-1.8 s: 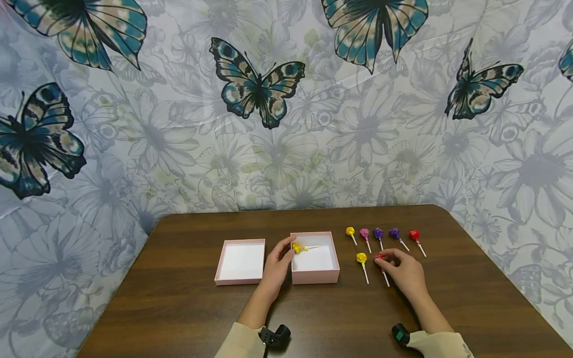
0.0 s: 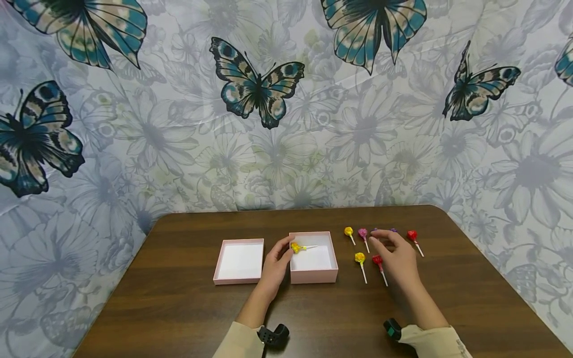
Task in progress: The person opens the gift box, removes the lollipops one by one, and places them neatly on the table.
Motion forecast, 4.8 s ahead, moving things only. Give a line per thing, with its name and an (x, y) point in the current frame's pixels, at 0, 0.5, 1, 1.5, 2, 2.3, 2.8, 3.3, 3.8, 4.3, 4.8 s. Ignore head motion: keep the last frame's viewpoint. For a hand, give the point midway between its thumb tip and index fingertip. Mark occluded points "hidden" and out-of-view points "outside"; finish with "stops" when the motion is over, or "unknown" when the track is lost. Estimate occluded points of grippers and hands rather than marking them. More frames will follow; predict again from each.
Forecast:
right hand: (373, 237) (353, 232) (327, 232) (309, 237) (302, 243) (299, 243) (295, 246) (294, 251) (293, 255) (293, 254) (294, 250)

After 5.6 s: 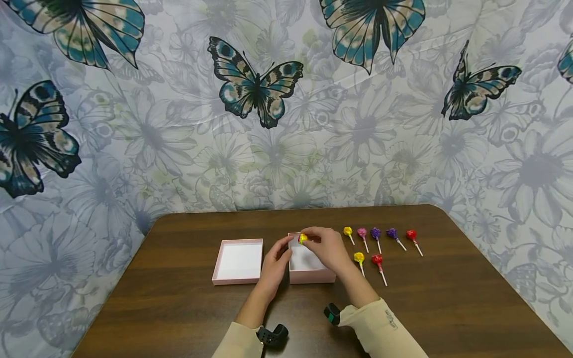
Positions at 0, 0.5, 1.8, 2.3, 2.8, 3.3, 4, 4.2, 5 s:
yellow lollipop: (304, 239) (316, 235) (368, 235) (386, 239) (394, 247) (396, 252) (397, 256) stops
right hand: (301, 240) (313, 235) (368, 234) (388, 239) (397, 246) (399, 251) (399, 256) stops

